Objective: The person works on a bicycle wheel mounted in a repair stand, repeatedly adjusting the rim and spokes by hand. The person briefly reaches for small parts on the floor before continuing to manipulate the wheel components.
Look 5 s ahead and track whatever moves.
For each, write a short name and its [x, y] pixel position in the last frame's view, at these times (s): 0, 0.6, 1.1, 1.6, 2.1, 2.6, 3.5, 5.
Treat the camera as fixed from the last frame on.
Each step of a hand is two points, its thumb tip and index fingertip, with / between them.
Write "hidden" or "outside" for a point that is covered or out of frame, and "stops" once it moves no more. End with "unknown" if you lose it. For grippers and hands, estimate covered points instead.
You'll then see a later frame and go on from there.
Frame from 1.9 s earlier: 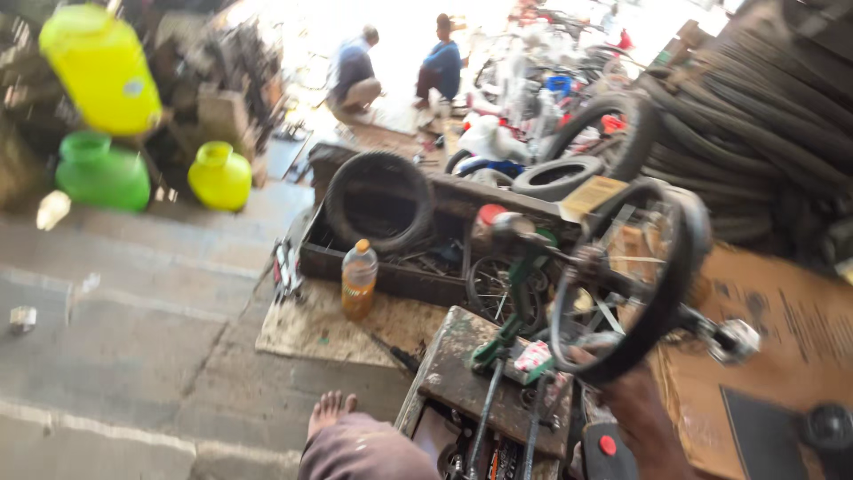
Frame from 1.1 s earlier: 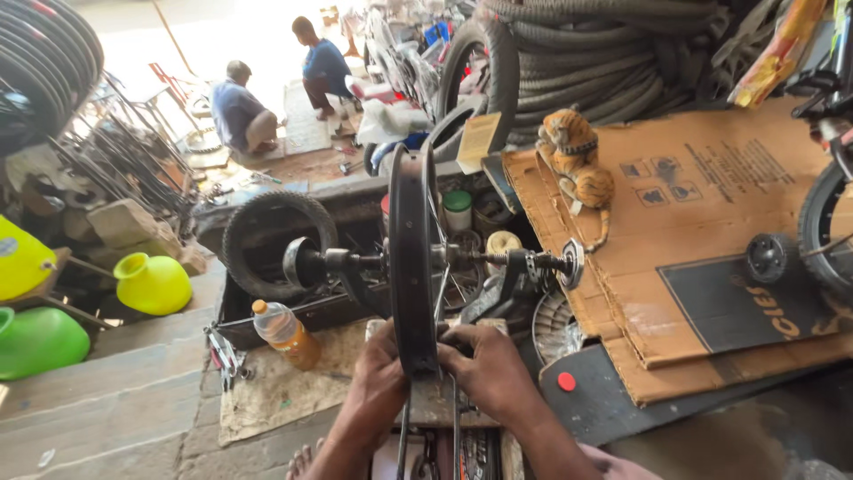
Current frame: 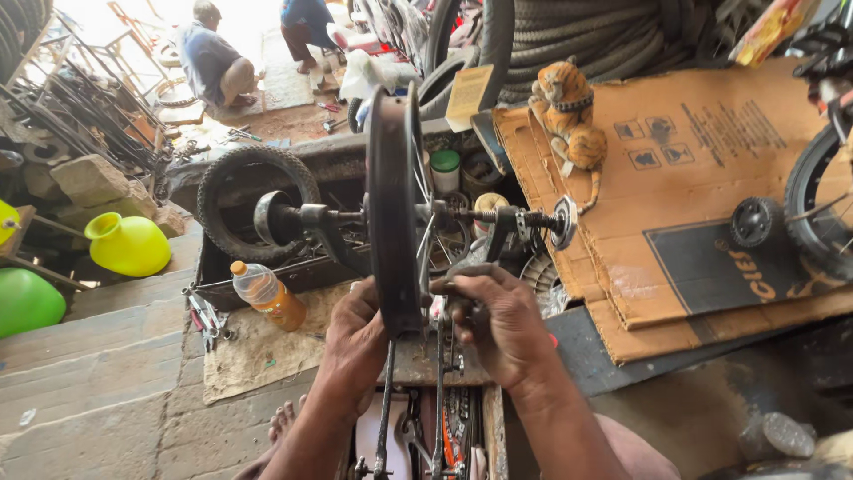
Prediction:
small black spoked bicycle wheel: [399, 213] [407, 201] [384, 196] [388, 187] [392, 188] [363, 193] [354, 197] [386, 201]
left hand: [407, 296]/[420, 290] [347, 200]/[398, 206] [382, 186]/[423, 196] [386, 175]/[432, 187] [387, 181]/[433, 195] [368, 189]/[409, 193] [358, 195]/[396, 197] [400, 238]/[439, 205]
right hand: [462, 281]/[458, 277] [474, 274]/[465, 259] [491, 211]/[486, 187] [450, 193]/[446, 169] [450, 194]/[452, 171] [403, 206]/[419, 174] [399, 215]/[411, 180] [442, 266]/[452, 237]

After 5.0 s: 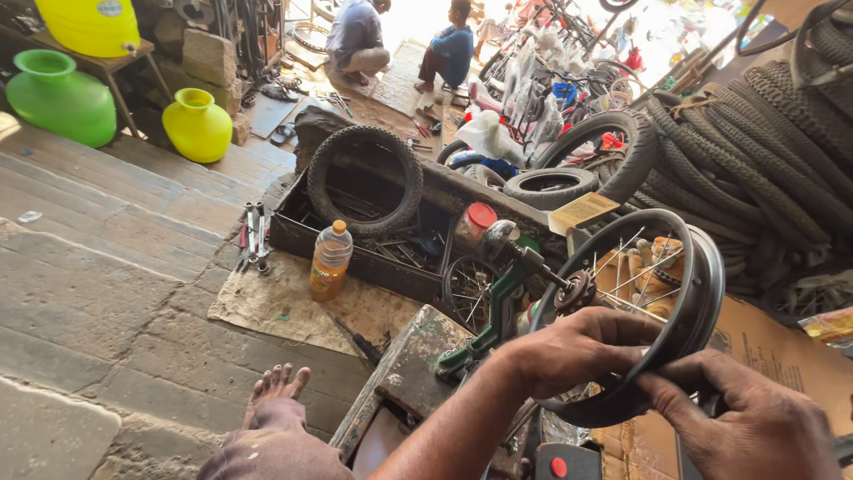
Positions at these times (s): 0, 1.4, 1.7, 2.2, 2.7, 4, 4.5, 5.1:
small black spoked bicycle wheel: [629, 313] [603, 312] [603, 313] [605, 312] [601, 309] [552, 292] [545, 288] [563, 293]
left hand: [652, 357]/[676, 347] [619, 368]/[640, 354] [615, 363]/[629, 352] [628, 346]/[640, 337] [605, 359]/[630, 336] [535, 374]/[530, 347] [526, 359]/[523, 356] [540, 342]/[531, 345]
right hand: [656, 395]/[667, 376] [528, 380]/[530, 382] [528, 381]/[527, 387] [531, 377]/[526, 383] [527, 374]/[526, 376] [546, 360]/[540, 348] [541, 368]/[535, 352] [549, 357]/[545, 342]

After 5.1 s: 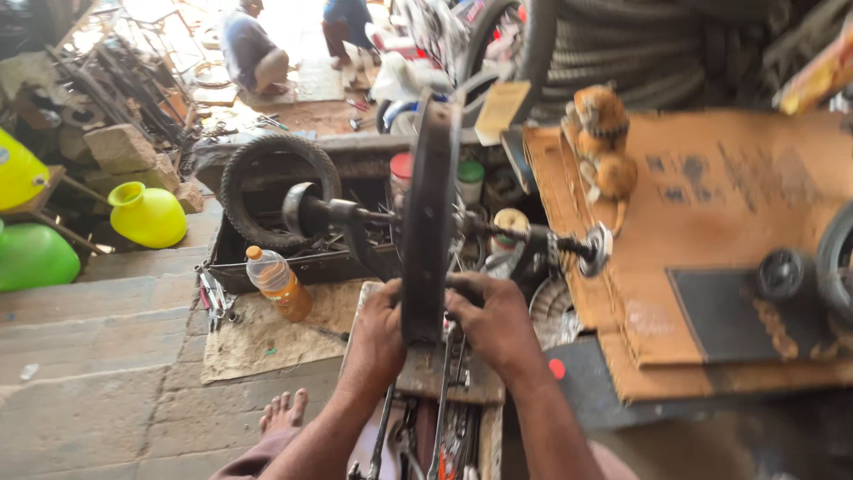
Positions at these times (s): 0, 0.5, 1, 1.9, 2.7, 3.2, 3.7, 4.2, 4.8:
small black spoked bicycle wheel: [432, 223] [451, 215] [461, 213] [462, 215] [452, 217] stops
left hand: [421, 286]/[429, 289] [417, 270]/[423, 271] [422, 272]/[432, 270] [438, 293]/[438, 277] [437, 304]/[435, 290] [404, 265]/[414, 276] [414, 274]/[421, 281] [413, 272]/[422, 280] [412, 268]/[415, 277]
right hand: [443, 295]/[442, 279] [434, 308]/[439, 301] [451, 290]/[452, 289] [441, 302]/[438, 297] [446, 322]/[442, 304] [441, 303]/[438, 285] [449, 301]/[444, 287] [448, 298]/[438, 293] [445, 315]/[438, 308]

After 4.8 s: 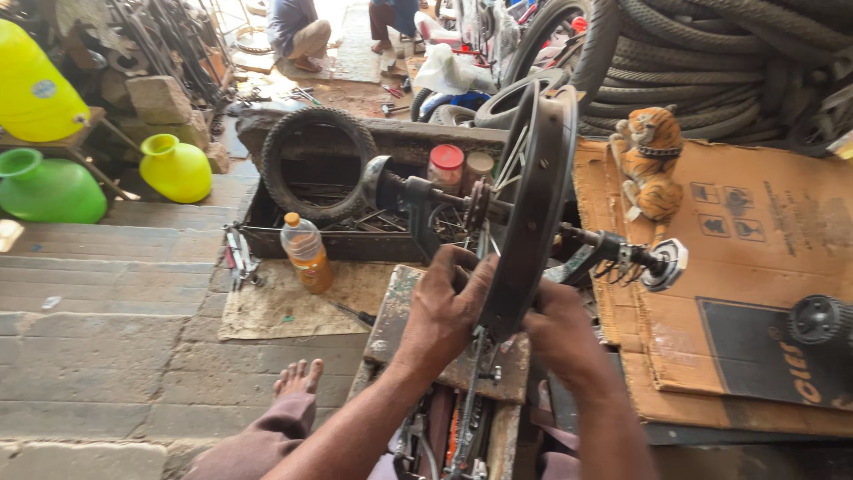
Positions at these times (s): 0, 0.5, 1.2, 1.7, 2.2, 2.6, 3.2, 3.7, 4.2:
small black spoked bicycle wheel: [528, 216] [527, 216] [526, 213] [517, 214] [516, 212] [505, 215] [511, 214] [498, 209] [497, 213]
left hand: [492, 260]/[483, 269] [490, 264]/[487, 279] [489, 263]/[485, 268] [484, 265]/[476, 263] [483, 261]/[472, 269] [480, 263]/[474, 273] [480, 263]/[481, 268] [466, 259]/[468, 260] [483, 271]/[483, 253]
right hand: [501, 311]/[494, 303] [503, 309]/[498, 298] [503, 304]/[498, 292] [503, 294]/[498, 279] [500, 302]/[491, 282] [492, 304]/[484, 281] [492, 303]/[491, 292] [500, 293]/[502, 267] [500, 279]/[489, 281]

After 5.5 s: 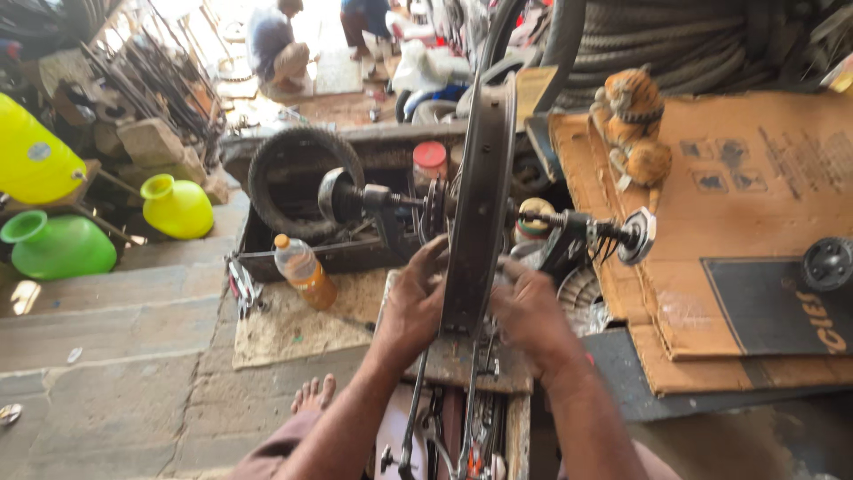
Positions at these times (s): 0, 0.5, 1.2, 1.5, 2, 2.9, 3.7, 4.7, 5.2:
left hand: [455, 264]/[450, 239] [457, 263]/[453, 234] [456, 265]/[453, 240] [455, 258]/[463, 247] [466, 274]/[456, 237] [460, 274]/[453, 238] [461, 273]/[461, 265] [468, 273]/[462, 250] [472, 277]/[479, 271]

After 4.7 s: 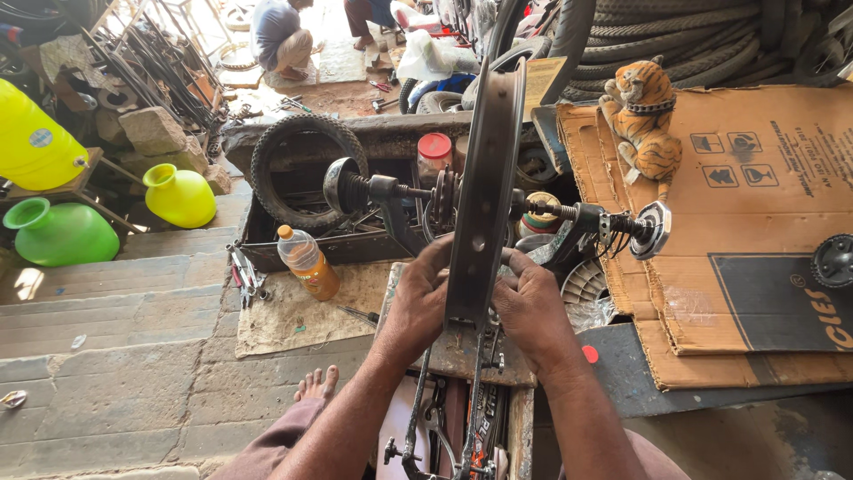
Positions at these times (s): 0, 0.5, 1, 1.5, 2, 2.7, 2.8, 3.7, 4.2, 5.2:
small black spoked bicycle wheel: [486, 197] [483, 194] [482, 196] [488, 193] [480, 192] [483, 196] [485, 196] [464, 196] [461, 198] [491, 193]
small round metal spoke key: hidden hidden hidden [507, 274] [493, 277] [495, 273] [495, 272] [488, 273] [485, 270] hidden
left hand: [473, 264]/[466, 241] [477, 268]/[483, 262] [438, 239]/[451, 246] [471, 280]/[462, 277] [458, 283]/[447, 276] [443, 312]/[435, 273] [461, 331]/[448, 284] [456, 326]/[458, 316] [429, 287]/[430, 308] [468, 254]/[467, 241]
right hand: [482, 266]/[482, 251] [484, 271]/[475, 264] [497, 262]/[492, 259] [500, 277]/[497, 262] [498, 280]/[497, 269] [494, 277]/[495, 265] [494, 276]/[495, 264] [491, 275]/[493, 265] [489, 268]/[489, 253] [477, 282]/[471, 260]

